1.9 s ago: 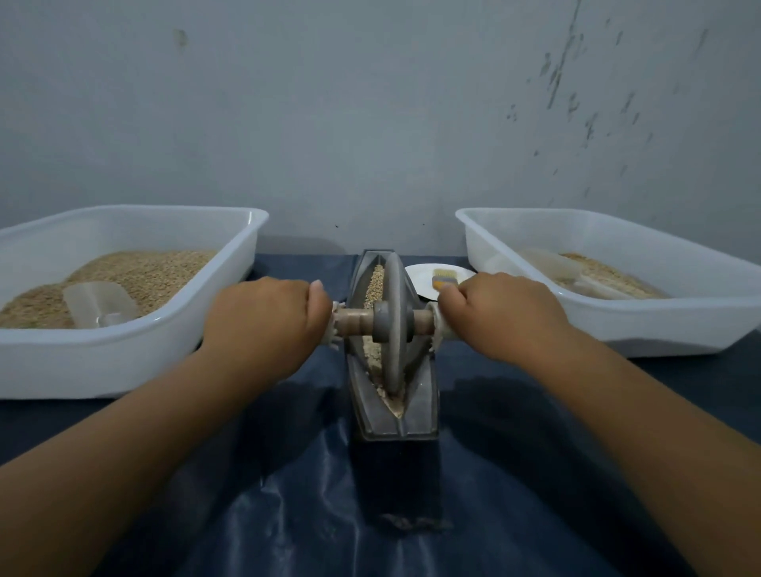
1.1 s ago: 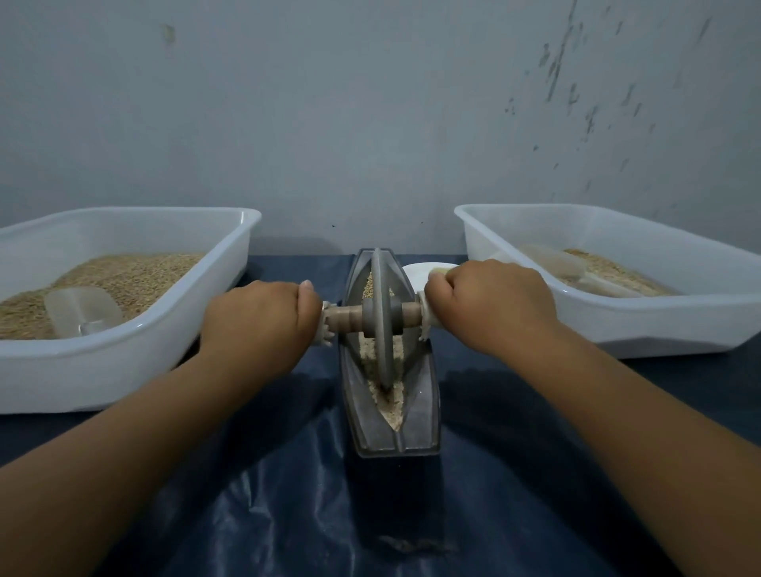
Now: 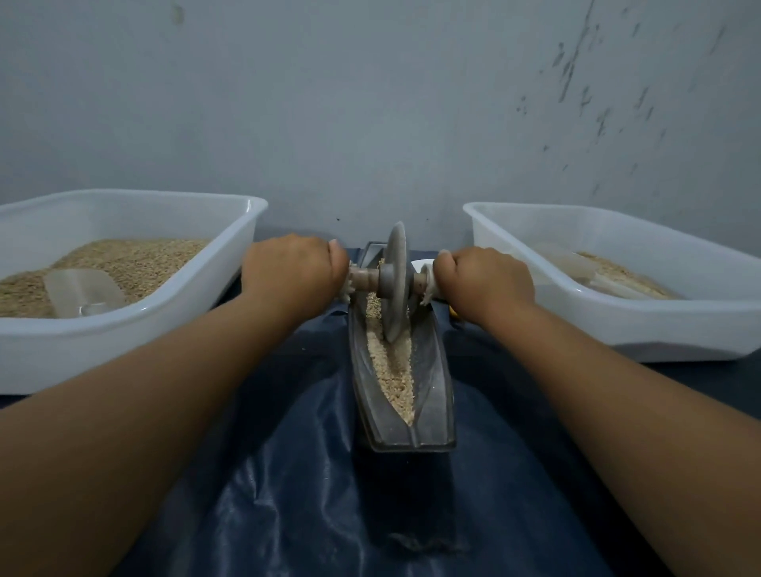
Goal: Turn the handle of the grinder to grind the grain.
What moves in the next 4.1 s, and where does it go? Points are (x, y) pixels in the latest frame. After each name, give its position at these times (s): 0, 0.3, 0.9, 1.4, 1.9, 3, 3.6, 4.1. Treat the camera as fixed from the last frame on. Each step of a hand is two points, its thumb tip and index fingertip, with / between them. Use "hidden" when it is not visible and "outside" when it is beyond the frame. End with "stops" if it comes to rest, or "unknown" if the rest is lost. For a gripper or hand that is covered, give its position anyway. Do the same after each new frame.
metal grinding wheel with wooden axle handles: (397, 281) (394, 314) (392, 285) (396, 308) (400, 311) (391, 290) (399, 317) (389, 301)
left hand: (316, 266)/(319, 244) (307, 308)/(312, 278) (311, 275)/(314, 252) (307, 297)/(310, 271) (301, 317)/(315, 272) (311, 281)/(313, 256) (285, 328)/(305, 281) (307, 300)/(315, 264)
right hand: (448, 249)/(458, 288) (451, 275)/(476, 301) (446, 246)/(458, 285) (453, 269)/(468, 303) (450, 276)/(472, 309) (438, 250)/(455, 289) (453, 270)/(473, 311) (441, 262)/(458, 295)

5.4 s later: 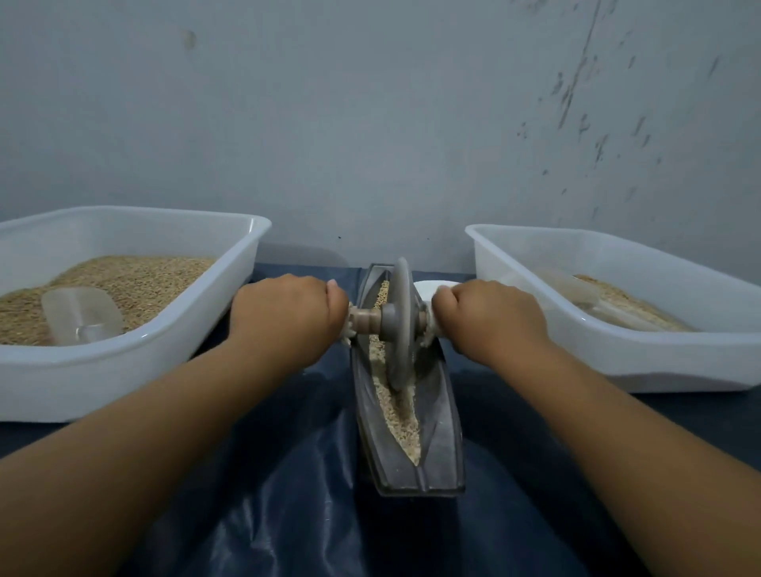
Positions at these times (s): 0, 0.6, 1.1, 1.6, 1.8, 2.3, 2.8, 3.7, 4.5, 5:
metal grinding wheel with wooden axle handles: (401, 322) (417, 353) (398, 322) (396, 325) (390, 313) (413, 345) (407, 344) (414, 355) (403, 355) (392, 319)
left hand: (321, 304)/(327, 279) (330, 314)/(304, 333) (315, 313)/(326, 279) (313, 317)/(321, 282) (307, 316)/(315, 275) (300, 340)/(319, 302) (307, 345)/(320, 312) (279, 367)/(309, 315) (261, 385)/(288, 333) (305, 324)/(318, 283)
right hand: (451, 291)/(464, 323) (476, 320)/(497, 352) (448, 288)/(461, 325) (446, 285)/(462, 322) (436, 273)/(453, 308) (460, 307)/(486, 347) (456, 306)/(476, 337) (470, 319)/(482, 319) (448, 297)/(469, 325) (427, 279)/(452, 316)

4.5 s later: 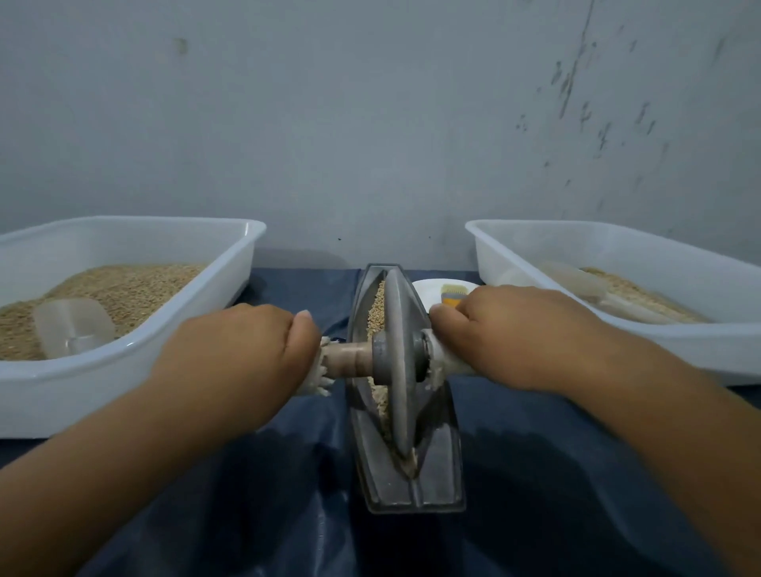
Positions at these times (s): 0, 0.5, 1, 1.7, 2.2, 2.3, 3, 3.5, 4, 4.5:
metal grinding wheel with wooden axle handles: (400, 358) (389, 321) (402, 327) (398, 334) (401, 350) (401, 353) (403, 352) (397, 316) (391, 332) (410, 353)
left hand: (254, 393)/(279, 338) (300, 328)/(311, 286) (301, 319)/(305, 298) (290, 335)/(299, 299) (284, 363)/(289, 339) (279, 367)/(287, 338) (250, 378)/(280, 322) (302, 314)/(311, 280) (285, 339)/(292, 300) (268, 363)/(294, 303)
right hand: (443, 295)/(467, 324) (424, 277)/(451, 315) (452, 298)/(462, 317) (447, 298)/(463, 320) (447, 298)/(480, 340) (445, 299)/(483, 339) (448, 298)/(485, 342) (446, 284)/(459, 319) (437, 281)/(462, 325) (452, 306)/(484, 350)

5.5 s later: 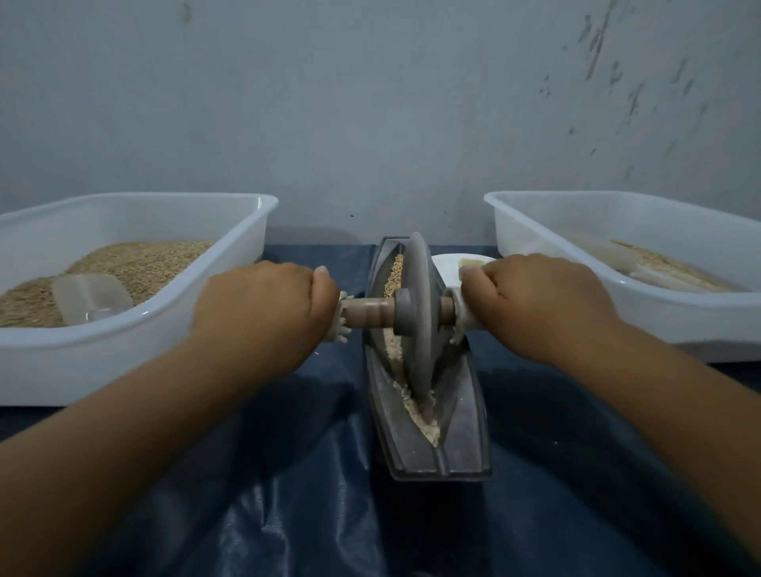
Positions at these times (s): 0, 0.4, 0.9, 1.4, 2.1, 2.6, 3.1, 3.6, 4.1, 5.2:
metal grinding wheel with wooden axle handles: (419, 312) (416, 297) (415, 292) (430, 327) (429, 321) (412, 281) (417, 314) (417, 318) (405, 280) (422, 318)
left hand: (297, 326)/(314, 270) (310, 298)/(321, 255) (313, 288)/(321, 244) (301, 329)/(313, 290) (307, 318)/(319, 285) (315, 274)/(327, 228) (300, 327)/(311, 280) (297, 338)/(310, 284) (304, 283)/(310, 250) (299, 334)/(316, 283)
right hand: (469, 259)/(499, 307) (464, 253)/(487, 295) (466, 247)/(484, 294) (483, 270)/(530, 322) (498, 284)/(507, 277) (459, 240)/(474, 284) (468, 258)/(496, 295) (466, 264)/(499, 305) (449, 231)/(469, 272) (472, 265)/(503, 315)

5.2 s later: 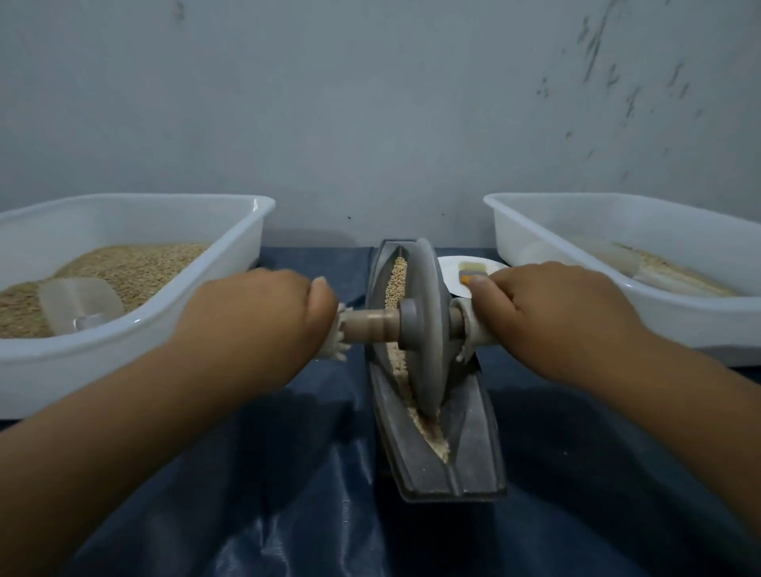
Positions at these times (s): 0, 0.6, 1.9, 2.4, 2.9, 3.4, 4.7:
metal grinding wheel with wooden axle handles: (426, 325) (410, 298) (417, 299) (428, 336) (412, 301) (410, 308) (434, 336)
left hand: (298, 341)/(316, 289) (301, 300)/(312, 264) (308, 293)/(320, 245) (301, 342)/(318, 295) (310, 308)/(324, 257) (301, 322)/(311, 266) (278, 357)/(302, 302)
right hand: (478, 270)/(509, 321) (468, 259)/(492, 293) (473, 255)/(492, 298) (500, 301)/(507, 289) (473, 260)/(489, 292) (465, 250)/(494, 295) (479, 280)/(520, 327)

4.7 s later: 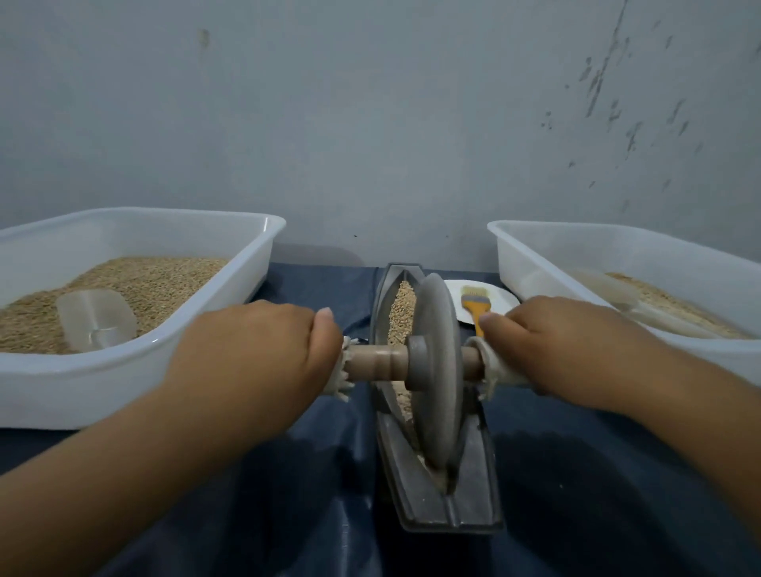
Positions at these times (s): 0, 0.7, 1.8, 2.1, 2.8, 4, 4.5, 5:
metal grinding wheel with wooden axle handles: (435, 364) (429, 356) (428, 334) (425, 322) (415, 309) (440, 360) (420, 313) (431, 347)
left hand: (283, 377)/(310, 326) (307, 353)/(322, 310) (323, 323)/(337, 284) (326, 310)/(340, 268) (322, 298)/(334, 261) (316, 348)/(334, 316) (325, 298)/(341, 261) (319, 336)/(336, 301)
right hand: (480, 311)/(519, 359) (478, 306)/(509, 344) (485, 297)/(493, 326) (474, 292)/(487, 332) (458, 267)/(477, 311) (483, 306)/(509, 347) (464, 277)/(479, 321) (477, 302)/(503, 344)

